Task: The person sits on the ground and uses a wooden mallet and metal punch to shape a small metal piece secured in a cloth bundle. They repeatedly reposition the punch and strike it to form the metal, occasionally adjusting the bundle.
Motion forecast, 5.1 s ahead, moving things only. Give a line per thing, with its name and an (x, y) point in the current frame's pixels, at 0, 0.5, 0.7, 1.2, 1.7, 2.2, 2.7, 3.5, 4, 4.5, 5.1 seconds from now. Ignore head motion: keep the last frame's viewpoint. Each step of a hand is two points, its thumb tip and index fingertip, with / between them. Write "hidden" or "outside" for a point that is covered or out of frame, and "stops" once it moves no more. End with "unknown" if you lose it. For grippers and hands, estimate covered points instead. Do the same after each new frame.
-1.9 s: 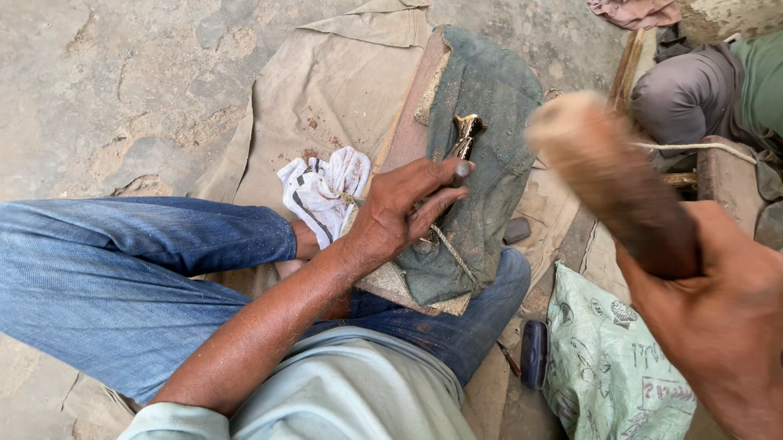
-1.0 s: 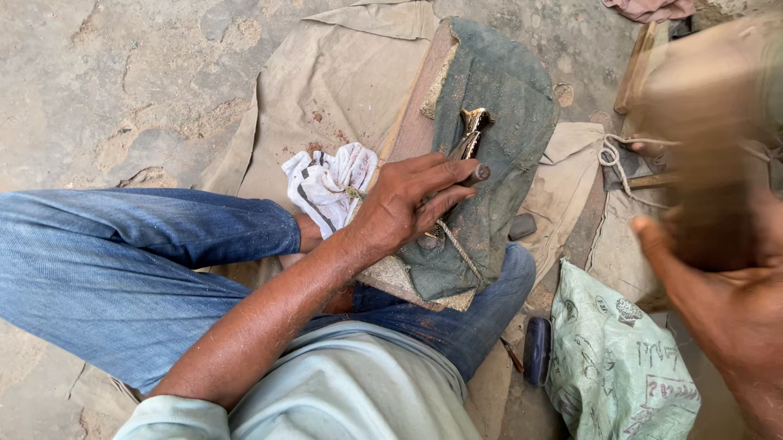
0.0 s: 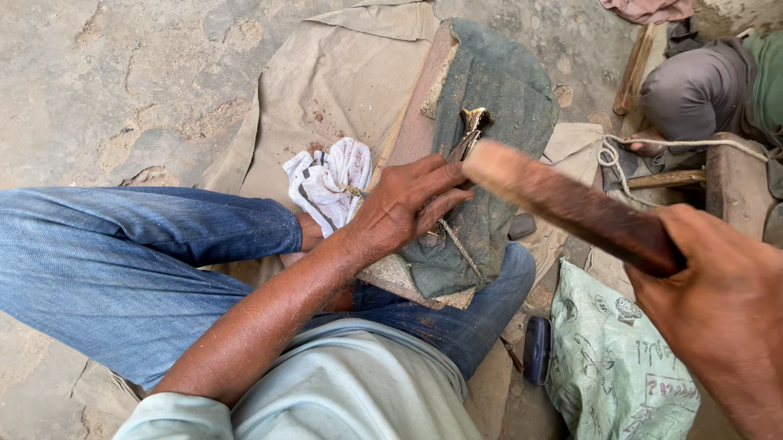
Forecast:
wooden mallet stick: (577, 210) (582, 211) (562, 212) (555, 235) (550, 242) (549, 244) (544, 256) (544, 289) (559, 251) (569, 253) (530, 287)
metal punch: (469, 178) (464, 186) hidden hidden hidden hidden hidden (426, 233) (424, 223) (421, 219) (384, 155)
left hand: (468, 199)/(477, 165) (465, 204)/(464, 181) (463, 200)/(463, 172) (458, 216)/(469, 191) (445, 215)/(451, 194) (442, 219)/(450, 197) (431, 224)/(442, 201) (418, 232)/(435, 213) (424, 227)/(434, 209) (422, 227)/(430, 208) (409, 166)/(402, 157)
right hand: (631, 249)/(650, 219) (630, 249)/(650, 233) (626, 247)/(648, 233) (613, 258)/(633, 246) (600, 270)/(622, 261) (593, 267)/(619, 262) (593, 275)/(612, 265) (578, 288)/(594, 281) (591, 274)/(612, 274) (577, 269)/(601, 266) (494, 300)/(517, 283)

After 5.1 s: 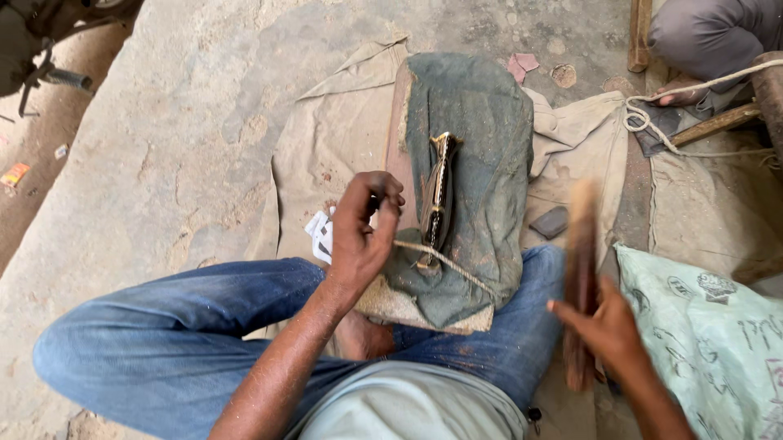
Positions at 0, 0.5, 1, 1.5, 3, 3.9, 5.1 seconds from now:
wooden mallet stick: (580, 284) (495, 331) (495, 331) (495, 331) (495, 331) (462, 339) (547, 333)
metal punch: (377, 196) (373, 224) (355, 222) (355, 224) (393, 243) hidden (484, 220)
shiny metal vase: (437, 202) (415, 206) (405, 213) (417, 218) (444, 244) hidden (454, 253)
gray-green cloth: (471, 181) (471, 181) (471, 181) (471, 181) (457, 207) (470, 177) (470, 177)
left hand: (403, 199)/(395, 193) (405, 230)/(390, 192) (386, 221)/(386, 206) (391, 227)/(390, 199) (420, 292)/(429, 232) unknown
right hand: (551, 305)/(575, 280) (521, 270)/(524, 261) (478, 116)/(485, 103) (472, 265)/(457, 250) (505, 232)/(502, 213) (457, 286)/(453, 258) (539, 331)/(543, 313)

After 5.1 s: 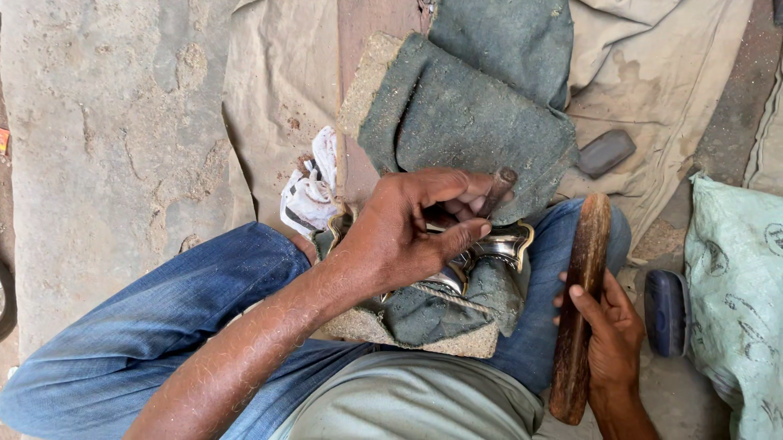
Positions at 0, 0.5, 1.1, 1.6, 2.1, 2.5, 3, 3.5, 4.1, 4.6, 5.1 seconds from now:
wooden mallet stick: (580, 308) (593, 316) (668, 219) (587, 101) (593, 74) (535, 152) (540, 131) (630, 111) (566, 132) (588, 143) (658, 159)
metal punch: (497, 192) (472, 186) (453, 190) (432, 190) (435, 191) (436, 196) (444, 202) (444, 193) (449, 191) (466, 202) (480, 202)
left hand: (478, 233)/(489, 198) (470, 225)/(480, 188) (459, 228)/(449, 208) (444, 225)/(426, 197) (447, 231)/(429, 207) (448, 230)/(425, 212) (455, 236)/(430, 218) (456, 230)/(435, 198) (463, 231)/(444, 207) (469, 239)/(450, 221) (479, 236)/(471, 207)
right hand: (572, 289)/(580, 262) (596, 293)/(574, 279) (599, 277)/(629, 216) (610, 177)/(601, 130) (584, 148)/(556, 116) (597, 162)/(552, 137) (581, 148)/(558, 121) (580, 159)/(584, 127) (598, 201)/(588, 170) (602, 212)/(594, 172) (602, 233)/(605, 219)

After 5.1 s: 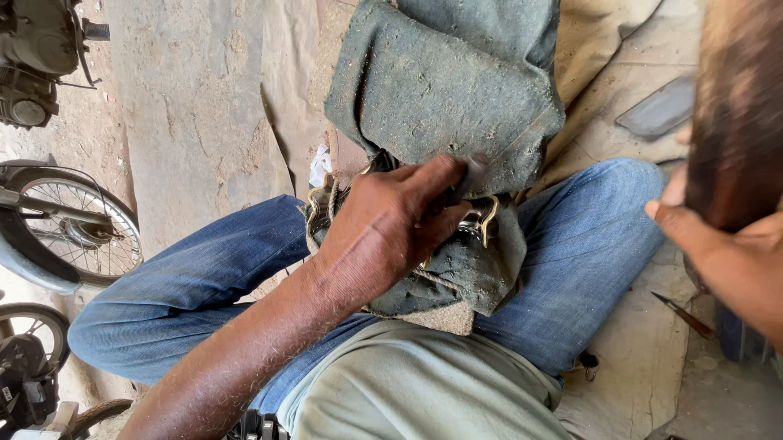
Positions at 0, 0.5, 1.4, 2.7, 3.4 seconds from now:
wooden mallet stick: (740, 116) (685, 142) (741, 221) (540, 323) hidden
metal punch: (470, 176) (470, 170) (488, 178) hidden hidden
shiny metal vase: (471, 220) (471, 220) (471, 220) (426, 207) (463, 233)
thin twisted rope: (434, 279) (434, 279) (434, 279) (434, 279) (329, 175)
left hand: (467, 213)/(459, 181) (470, 205)/(459, 179) (478, 211)/(471, 185) (437, 170)/(402, 154) (494, 156)/(457, 144)
right hand: (660, 211)/(668, 194) (653, 237)/(677, 206) (665, 249)/(707, 213) (523, 198)/(544, 161) (563, 271)/(602, 256)

